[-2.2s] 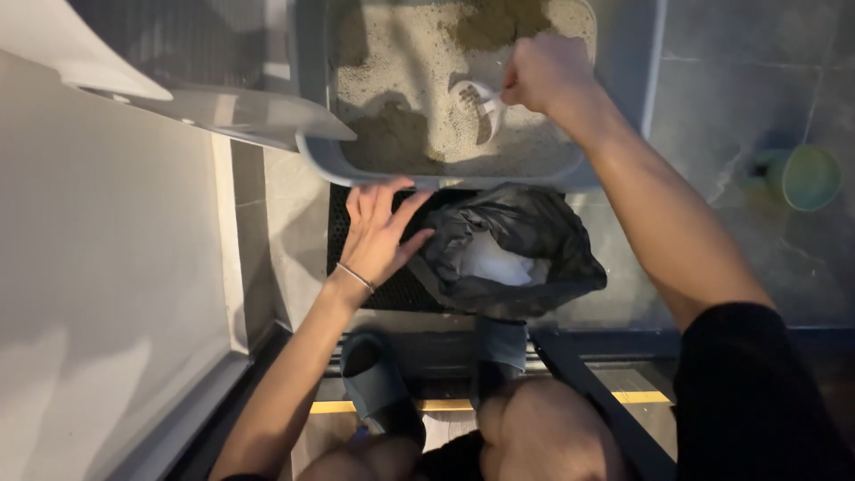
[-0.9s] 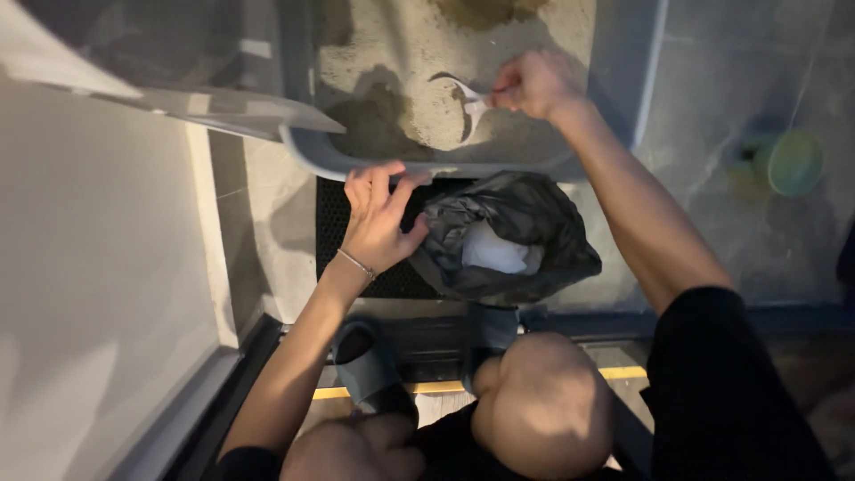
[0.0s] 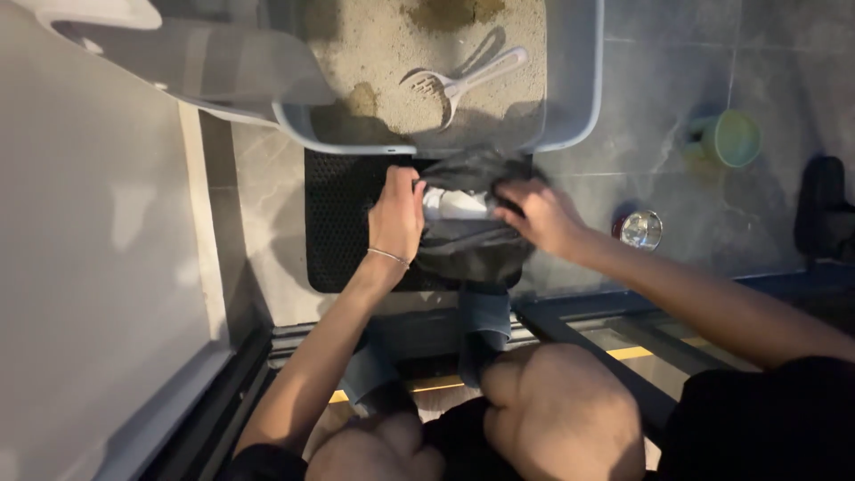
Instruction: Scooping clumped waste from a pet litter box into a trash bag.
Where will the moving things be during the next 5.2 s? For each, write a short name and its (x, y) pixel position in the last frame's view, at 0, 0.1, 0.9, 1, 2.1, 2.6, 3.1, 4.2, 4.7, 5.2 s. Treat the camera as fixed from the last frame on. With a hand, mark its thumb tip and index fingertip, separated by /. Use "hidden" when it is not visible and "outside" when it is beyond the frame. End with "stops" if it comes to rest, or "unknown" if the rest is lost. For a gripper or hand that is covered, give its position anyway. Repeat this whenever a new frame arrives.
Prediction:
white slotted litter scoop: (452, 91) (452, 91) (452, 91) (452, 91) (437, 88) (377, 111) (365, 105) (389, 84) (436, 60) (470, 70)
black plastic trash bag: (474, 218) (475, 215) (464, 209) (471, 202) (455, 210) stops
left hand: (422, 186)/(411, 178) (420, 191)/(414, 179) (419, 216)/(420, 164) (429, 211)/(429, 171) (389, 152)/(370, 150) (386, 152)/(366, 149) (390, 161)/(366, 157) (388, 158)/(362, 154) (390, 160)/(366, 156) (415, 204)/(365, 180)
right hand: (494, 218)/(495, 200) (496, 218)/(504, 173) (486, 212)/(483, 146) (488, 160)/(492, 137) (448, 101)/(456, 96) (387, 128)/(400, 132) (379, 119)/(396, 133) (407, 97)/(413, 99) (450, 79)/(454, 95) (482, 85)/(488, 101)

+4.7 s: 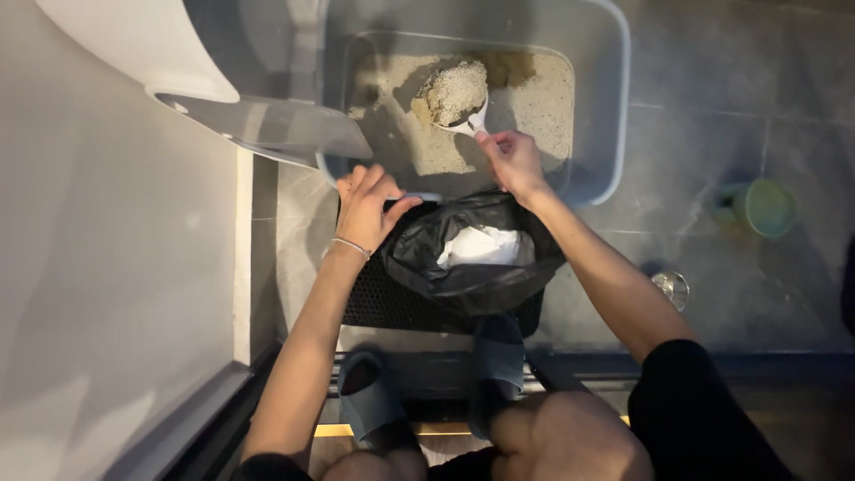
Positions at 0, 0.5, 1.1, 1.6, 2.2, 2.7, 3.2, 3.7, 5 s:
white slotted litter scoop: (468, 116) (499, 127) (546, 143) (510, 243) (482, 233) (481, 234) (475, 244) stops
left hand: (417, 204)/(396, 198) (436, 245)/(393, 219) (438, 260)/(398, 214) (420, 230)/(421, 231) (421, 231)/(428, 229) (420, 232)/(425, 230) (395, 226)/(407, 222) (417, 243)/(423, 239) (408, 236)/(405, 227)
right hand: (480, 134)/(483, 147) (509, 140)/(514, 154) (567, 164)/(572, 175) (539, 257)/(551, 246) (536, 259)/(522, 236) (521, 248)/(536, 239) (513, 255)/(524, 240) (518, 242)/(509, 225) (506, 260)/(514, 246)

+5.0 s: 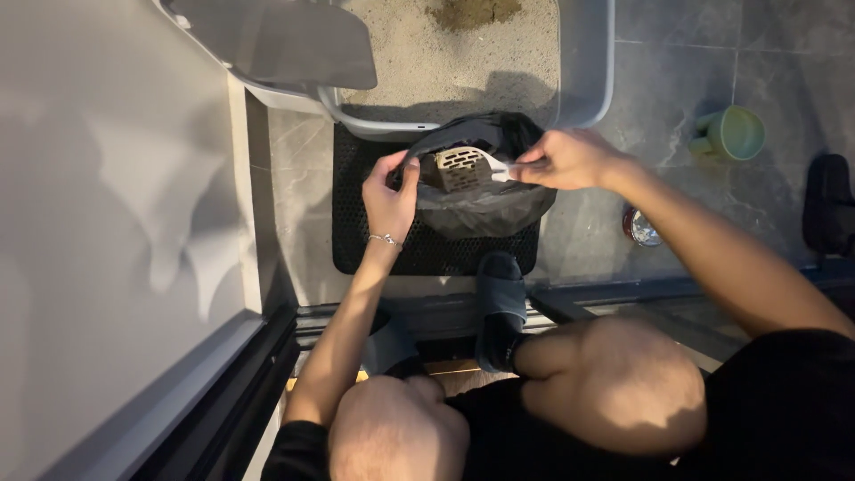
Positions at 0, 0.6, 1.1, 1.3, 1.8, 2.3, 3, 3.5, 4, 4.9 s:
white slotted litter scoop: (478, 166) (470, 173) (478, 173) (481, 166) (530, 40) (463, 80) (463, 54) (468, 82) (472, 77) (380, 93)
black plastic trash bag: (478, 178) (483, 176) (485, 176) (484, 177) (490, 172) (496, 175) (488, 166) (491, 173) (488, 171) (470, 157)
left hand: (416, 160)/(411, 154) (421, 171)/(416, 149) (437, 174)/(422, 145) (425, 175)/(417, 155) (400, 160)/(399, 155) (428, 195)/(423, 184) (430, 166)/(425, 159) (437, 167)/(431, 160) (412, 176)/(408, 174) (381, 126)/(390, 148)
right hand: (512, 178)/(517, 169) (488, 186)/(493, 177) (497, 184)/(504, 184) (499, 187)/(501, 184) (554, 51)/(568, 48) (473, 75)/(488, 66) (482, 72)/(472, 80) (489, 101)/(485, 108) (497, 76)/(498, 80) (399, 101)/(403, 108)

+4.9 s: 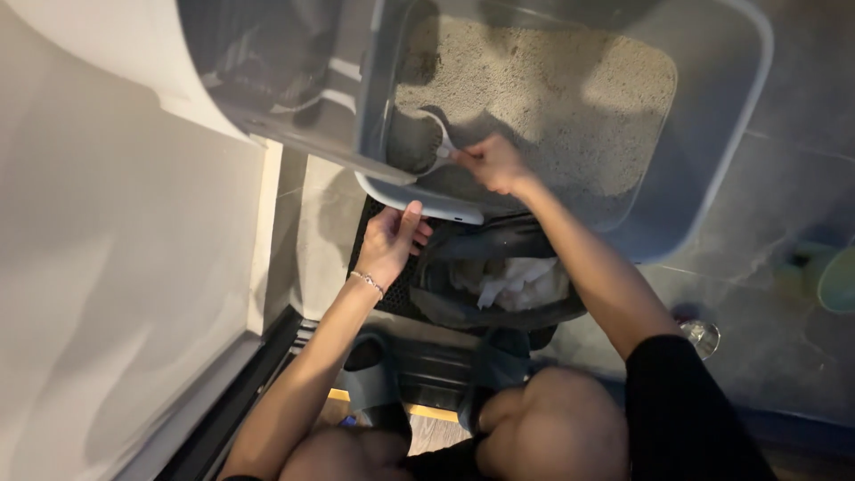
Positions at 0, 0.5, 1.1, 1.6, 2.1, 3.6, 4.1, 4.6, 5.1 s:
white slotted litter scoop: (433, 146) (452, 123) (448, 60) (487, 94) (432, 118) (622, 164) (637, 161) (607, 156) (614, 159)
black plastic trash bag: (498, 274) (498, 274) (498, 274) (498, 274) (498, 274) (538, 300) (523, 293) stops
left hand: (416, 207)/(422, 224) (416, 204)/(423, 221) (416, 201)/(422, 220) (418, 204)/(424, 220) (416, 198)/(423, 214) (525, 363)/(521, 313) (498, 358)/(495, 335) (505, 348)/(506, 323) (503, 347)/(501, 324)
right hand: (450, 163)/(453, 164) (481, 135)/(479, 135) (469, 68)/(471, 78) (518, 96)/(513, 107) (460, 130)/(463, 127) (636, 227)/(603, 230) (646, 209)/(618, 208) (625, 206)/(599, 210) (633, 208)/(606, 208)

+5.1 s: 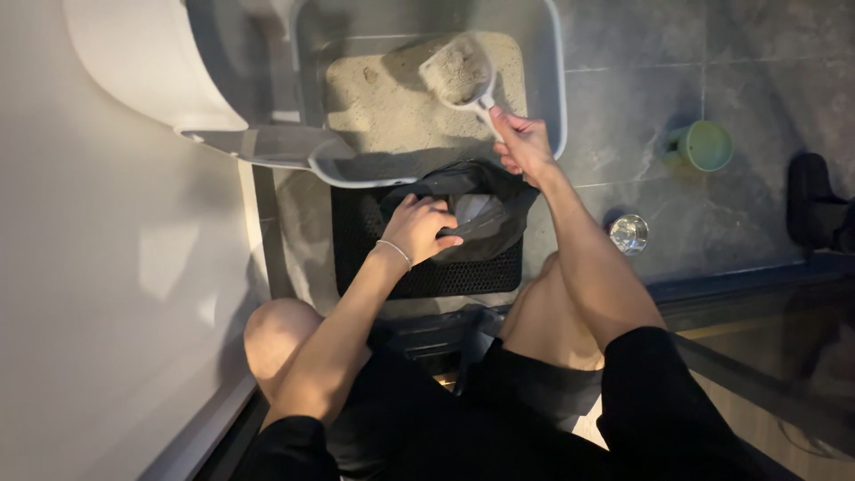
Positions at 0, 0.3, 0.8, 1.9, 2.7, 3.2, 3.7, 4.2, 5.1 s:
white slotted litter scoop: (470, 87) (472, 88) (466, 107) (479, 140) (461, 200) (457, 191) (459, 190) (452, 206) (453, 196)
left hand: (458, 244)/(451, 231) (460, 248)/(450, 233) (452, 250)/(445, 236) (426, 249)/(424, 242) (435, 255)/(433, 252) (434, 254)/(431, 253) (418, 237)/(415, 224) (401, 223)/(391, 210) (409, 218)/(396, 210)
right hand: (493, 110)/(483, 122) (495, 111)/(485, 127) (491, 122)/(484, 131) (511, 149)/(519, 166) (496, 208)/(492, 200) (494, 197)/(493, 194) (494, 191)/(493, 191) (483, 205)/(482, 211) (479, 201)/(481, 213)

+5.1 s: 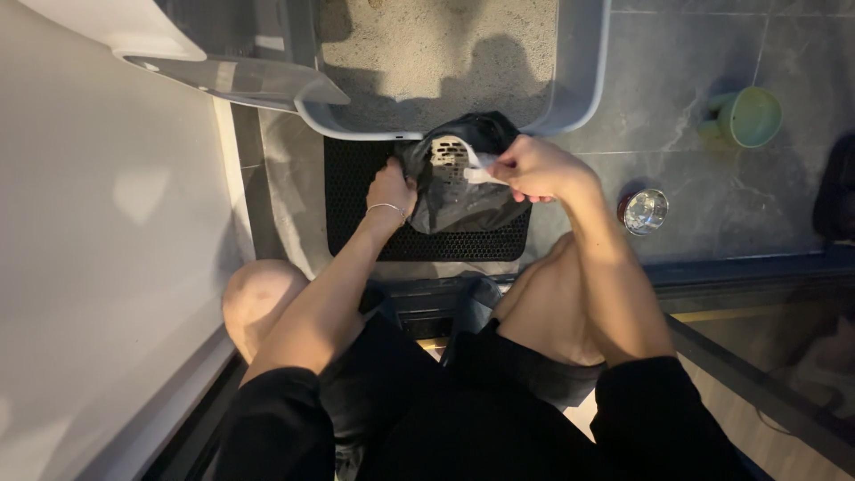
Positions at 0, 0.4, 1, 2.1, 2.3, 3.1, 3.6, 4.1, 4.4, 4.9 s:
white slotted litter scoop: (464, 162) (457, 172) (472, 70) outside outside (492, 41) (515, 71) (492, 158) (467, 174) (457, 197)
black plastic trash bag: (465, 176) (468, 176) (470, 173) (464, 176) (462, 180) (473, 189) (476, 198) (460, 220) (456, 216) (462, 189)
left hand: (411, 179)/(397, 168) (429, 182)/(408, 160) (384, 173)/(384, 170) (393, 169)/(385, 149) (415, 156)/(406, 141) (434, 172)/(428, 155) (435, 219)/(440, 212) (427, 244)/(428, 234) (431, 248)/(432, 235) (419, 205)/(408, 190)
right hand: (493, 170)/(494, 183) (482, 179)/(477, 187) (503, 97)/(495, 101) (410, 29)/(407, 47) (432, 37)/(425, 48) (517, 77)/(509, 93) (548, 108)/(538, 117) (535, 150)/(537, 151) (503, 188)/(506, 174) (501, 217)/(497, 204)

